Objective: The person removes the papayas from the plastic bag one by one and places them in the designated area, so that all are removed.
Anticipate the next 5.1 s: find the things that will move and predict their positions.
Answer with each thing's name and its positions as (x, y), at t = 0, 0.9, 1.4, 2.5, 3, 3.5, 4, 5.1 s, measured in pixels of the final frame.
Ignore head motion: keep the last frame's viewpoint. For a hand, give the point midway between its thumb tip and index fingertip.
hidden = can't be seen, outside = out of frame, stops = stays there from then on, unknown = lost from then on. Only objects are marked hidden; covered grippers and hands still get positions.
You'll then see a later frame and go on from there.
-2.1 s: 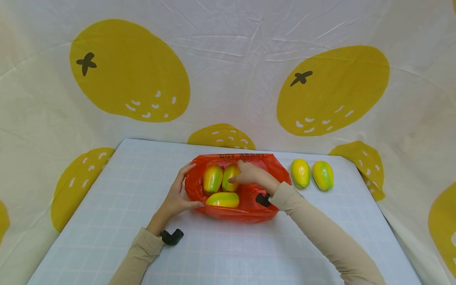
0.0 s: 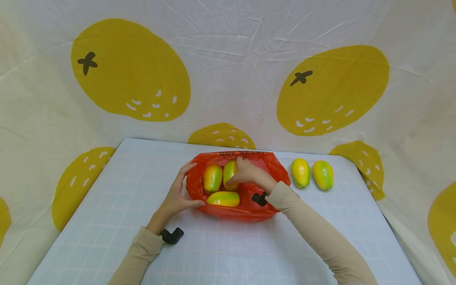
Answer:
yellow-green papaya: (231, 175) (238, 173) (244, 172) (276, 162) (299, 157) (324, 155) (342, 155) (346, 170)
right hand: (229, 173) (235, 170) (243, 169) (278, 161) (302, 155) (328, 152) (347, 152) (349, 167)

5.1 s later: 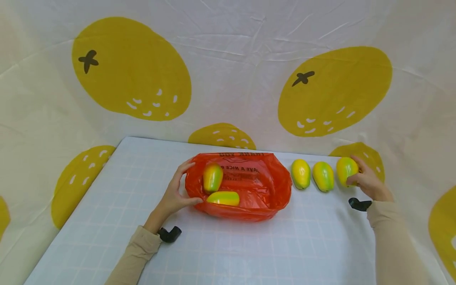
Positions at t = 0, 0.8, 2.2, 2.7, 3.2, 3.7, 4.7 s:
right hand: (350, 169) (348, 175) (350, 171) (352, 159) (351, 149) (346, 142) (313, 132)

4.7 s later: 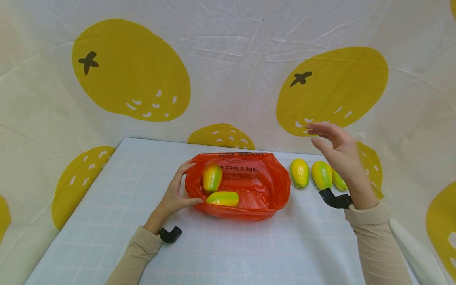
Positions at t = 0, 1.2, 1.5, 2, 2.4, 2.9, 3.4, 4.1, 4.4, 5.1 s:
yellow-green papaya: (222, 199) (222, 199) (222, 199) (222, 199) (222, 199) (223, 201) (223, 202) (223, 201) (224, 196) (226, 186)
right hand: (311, 132) (237, 154) (225, 173) (223, 191) (221, 201) (220, 203) (220, 206) (220, 203) (223, 196) (225, 186)

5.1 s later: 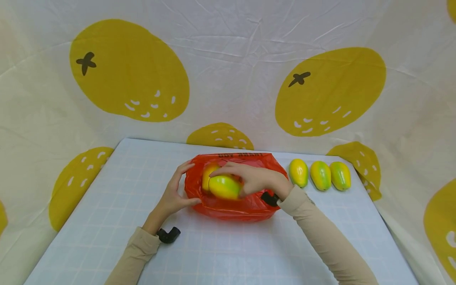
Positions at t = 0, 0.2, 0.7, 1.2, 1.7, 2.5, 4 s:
yellow-green papaya: (225, 187) (227, 185) (230, 181) (236, 174) (253, 171) (301, 175) (310, 210)
right hand: (224, 187) (225, 185) (228, 180) (235, 172) (252, 169) (304, 172) (312, 204)

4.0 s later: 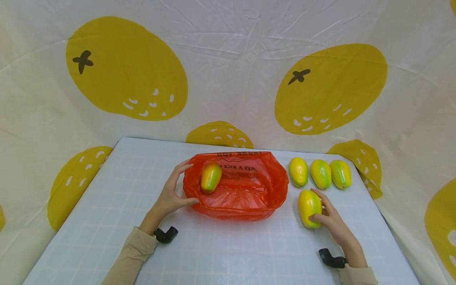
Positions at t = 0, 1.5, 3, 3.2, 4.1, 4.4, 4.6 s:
right hand: (312, 203) (312, 206) (311, 205) (312, 204) (318, 198) (319, 195) (320, 191)

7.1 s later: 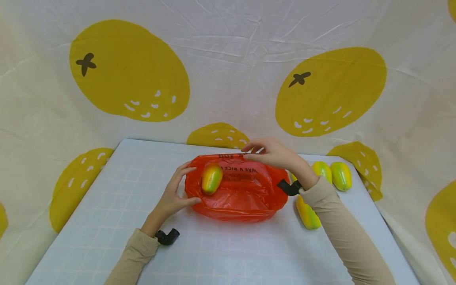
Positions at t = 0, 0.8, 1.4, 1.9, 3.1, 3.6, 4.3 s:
yellow-green papaya: (212, 179) (212, 179) (211, 181) (212, 185) (216, 192) (219, 193) (221, 193)
right hand: (243, 157) (212, 176) (210, 181) (210, 182) (214, 189) (211, 196) (212, 188)

